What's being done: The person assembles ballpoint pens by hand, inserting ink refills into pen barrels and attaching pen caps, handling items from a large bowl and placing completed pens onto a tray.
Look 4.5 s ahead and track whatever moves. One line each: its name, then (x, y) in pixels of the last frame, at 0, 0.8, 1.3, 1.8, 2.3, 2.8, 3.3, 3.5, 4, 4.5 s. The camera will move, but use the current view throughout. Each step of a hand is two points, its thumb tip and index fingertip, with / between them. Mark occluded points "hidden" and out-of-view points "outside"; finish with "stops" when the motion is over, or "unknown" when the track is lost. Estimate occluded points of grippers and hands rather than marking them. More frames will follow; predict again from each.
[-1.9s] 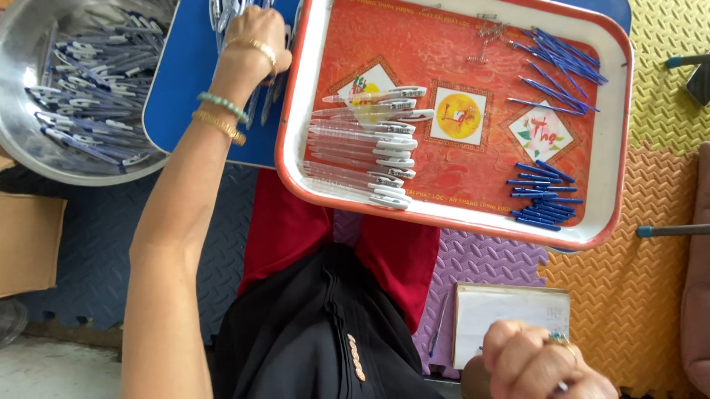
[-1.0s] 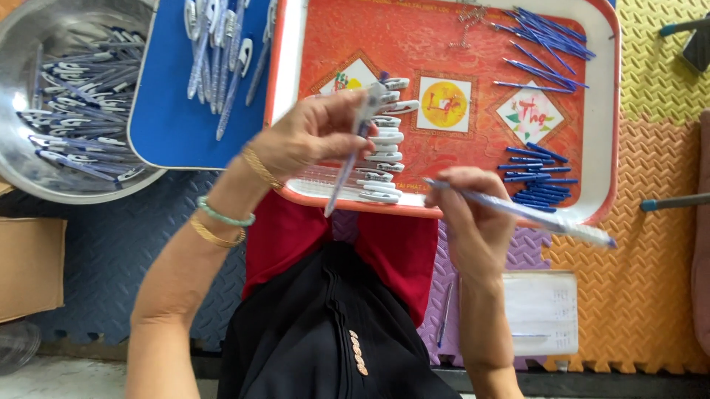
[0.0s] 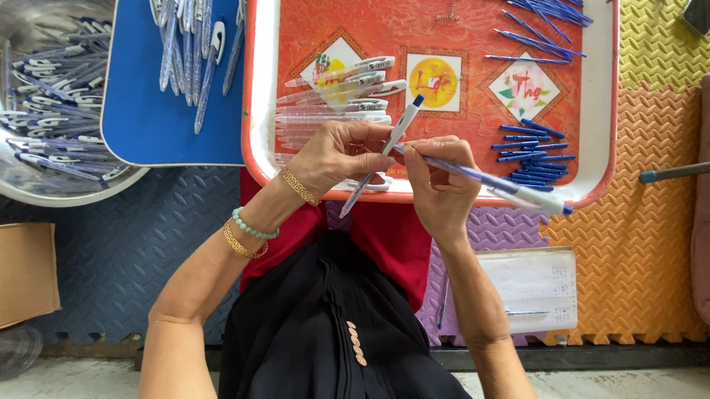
clear blue ballpoint pen with white clip: (485, 180) (536, 111) (522, 176) (494, 179) (442, 223) (529, 122) (624, 98) (694, 129) (548, 84) (620, 57)
clear pen barrel with white clip: (382, 156) (406, 171) (410, 157) (403, 159) (402, 154) (414, 171) (397, 173) (398, 163) (419, 143) (406, 40)
blue pen plunger: (418, 100) (437, 100) (449, 100) (438, 102) (430, 95) (497, 119) (559, 142) (549, 153) hidden hidden
thin blue ink refill: hidden hidden hidden hidden hidden hidden (469, 127) (466, 116) (488, 92) (541, 56)
left hand: (397, 165)/(405, 130) (417, 174)/(432, 148) (415, 159)/(432, 137) (410, 164)/(425, 139) (410, 156)/(416, 131) (420, 175)/(435, 156) (404, 178)/(421, 161) (404, 168)/(420, 151) (422, 146)/(442, 130) (412, 52)/(405, 50)
right hand: (403, 147)/(416, 147) (459, 119)/(445, 124) (465, 142)/(456, 148) (424, 150)/(435, 147) (409, 151)/(412, 155) (462, 113)/(447, 119) (603, 112)/(578, 125) (641, 136)/(616, 135) (511, 77)/(500, 85) (594, 41)/(582, 49)

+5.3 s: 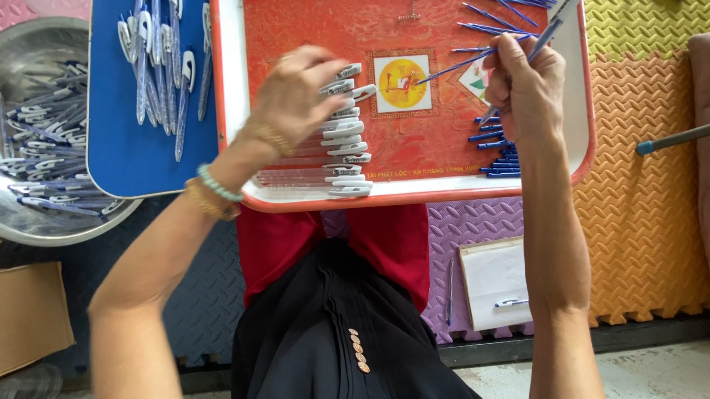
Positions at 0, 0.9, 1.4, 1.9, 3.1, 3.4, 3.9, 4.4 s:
clear blue ballpoint pen with white clip: (538, 47) (610, 38) (583, 98) (560, 107) (438, 124) (440, 125) (438, 133) (414, 203)
clear pen barrel with white clip: (324, 83) (296, 89) stops
thin blue ink refill: (460, 64) (522, 38) (508, 41) stops
clear pen barrel with white clip: hidden hidden hidden hidden (348, 137) (352, 138) (355, 143) (362, 147)
blue pen plunger: hidden hidden hidden hidden (348, 69) (355, 72) (356, 81) (363, 81)
left hand: (349, 105)/(347, 69) (416, 21)/(413, 24) (212, 47)/(206, 39) (196, 59)/(192, 64) (339, 146)/(353, 110) (343, 146)/(359, 116) (346, 150)/(362, 123) (360, 151)/(366, 125)
right hand: (502, 38)/(492, 51) (584, 24)/(572, 29) (616, 68)/(561, 84) (574, 82)/(524, 101) (372, 118)/(381, 116) (378, 118)/(387, 116) (376, 126)/(388, 124) (366, 150)/(369, 157)

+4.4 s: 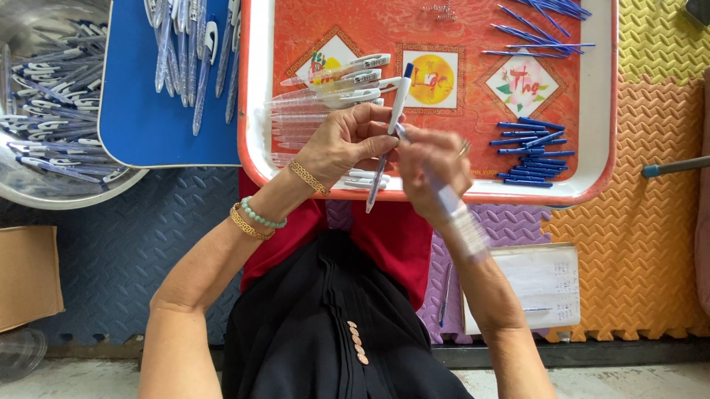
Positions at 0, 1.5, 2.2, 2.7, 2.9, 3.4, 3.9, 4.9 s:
clear blue ballpoint pen with white clip: (447, 199) (627, 100) (599, 126) (608, 51) (595, 40) (518, 22) (519, 51) (531, 104)
clear pen barrel with white clip: (389, 139) (442, 135) (428, 120) (453, 39) (447, 7) (348, 70) (329, 67) (329, 67)
blue pen plunger: (408, 70) (534, 128) hidden hidden hidden hidden hidden hidden
thin blue ink refill: hidden (478, 143) (478, 132) (531, 60) (525, 56) hidden hidden hidden
left hand: (396, 142)/(403, 116) (448, 158)/(450, 135) (435, 140)/(436, 136) (451, 55)/(449, 47) (449, 27)/(436, 2) (352, 101)/(348, 85) (235, 26)/(230, 30) (299, 118)/(301, 93)
right hand: (403, 141)/(406, 148) (601, 97)/(583, 121) (561, 125)/(574, 120) (578, 53)/(568, 69) (575, 37)/(596, 32) (518, 34)/(521, 28) (504, 61)/(502, 63) (523, 100)/(474, 111)

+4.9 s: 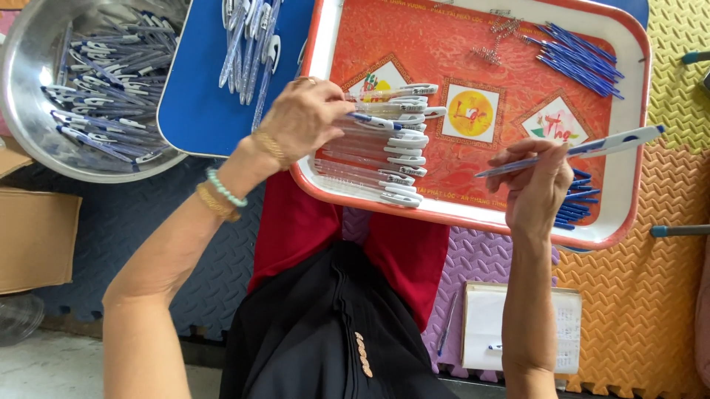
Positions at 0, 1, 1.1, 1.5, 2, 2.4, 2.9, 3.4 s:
clear blue ballpoint pen with white clip: (571, 152) (507, 164) (510, 164) (508, 165) (494, 192) (520, 194) (567, 90) (618, 170)
clear pen barrel with white clip: (346, 116) (401, 157) (403, 155) (406, 157) (404, 168) (404, 173) (403, 200) (410, 195)
blue pen plunger: (397, 126) (431, 98) (430, 97) (434, 101) (431, 109) (442, 117) (502, 131) hidden
thin blue ink refill: hidden hidden hidden hidden hidden hidden (467, 152) (489, 144)
left hand: (342, 132)/(349, 110) (413, 164)/(424, 133) (416, 166)/(427, 134) (416, 168)/(427, 136) (422, 176)/(426, 148) (419, 180)/(429, 157) (411, 204)/(437, 176) (422, 201)/(452, 174)
right hand: (565, 147)/(513, 150) (439, 147)/(446, 144) (443, 146)/(450, 143) (443, 147)/(450, 144) (426, 158)/(436, 162) (454, 158)/(444, 165) (533, 105)/(519, 126) (581, 169)/(589, 173)

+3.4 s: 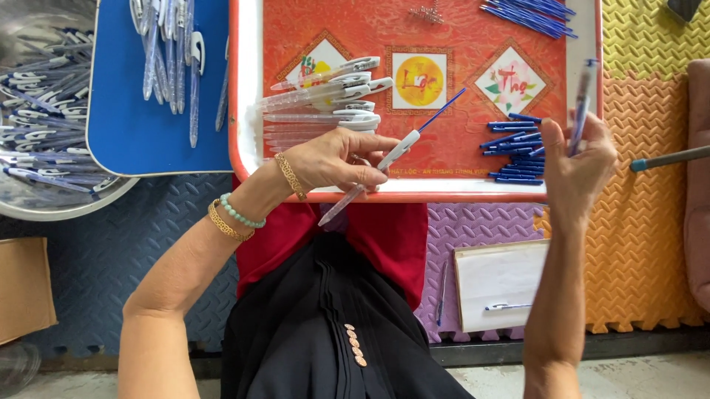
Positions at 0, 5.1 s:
clear blue ballpoint pen with white clip: (580, 113) (536, 48)
right hand: (543, 118)/(553, 120) (527, 63)/(541, 70)

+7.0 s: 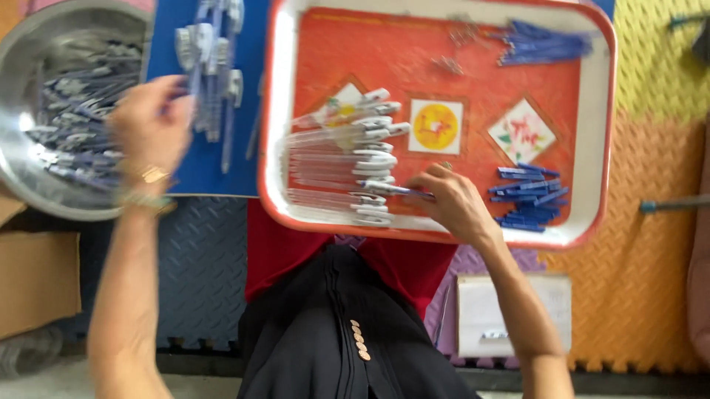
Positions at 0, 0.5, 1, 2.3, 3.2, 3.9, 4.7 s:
clear blue ballpoint pen with white clip: (404, 192) (449, 57) (503, 171) (471, 190) (547, 117) (584, 103) (542, 125)
clear pen barrel with white clip: hidden (210, 66) (339, 139) (378, 196) (410, 210) (373, 176) (389, 164)
blue pen plunger: hidden hidden (341, 70) (394, 132) (477, 165) (503, 136) hidden
thin blue ink refill: hidden hidden hidden hidden hidden (447, 154) (465, 148)
left hand: (182, 102)/(185, 84) (244, 121)/(238, 110) (342, 161)/(348, 134) (386, 204)/(384, 166) (420, 215)/(443, 178) (386, 185)/(405, 160) (406, 167)/(426, 147)
right hand: (406, 196)/(410, 186) (458, 75)/(471, 79) (453, 152)/(441, 155) (399, 181)/(415, 181) (501, 139)/(486, 151) (543, 117)/(523, 128) (503, 140)/(494, 132)

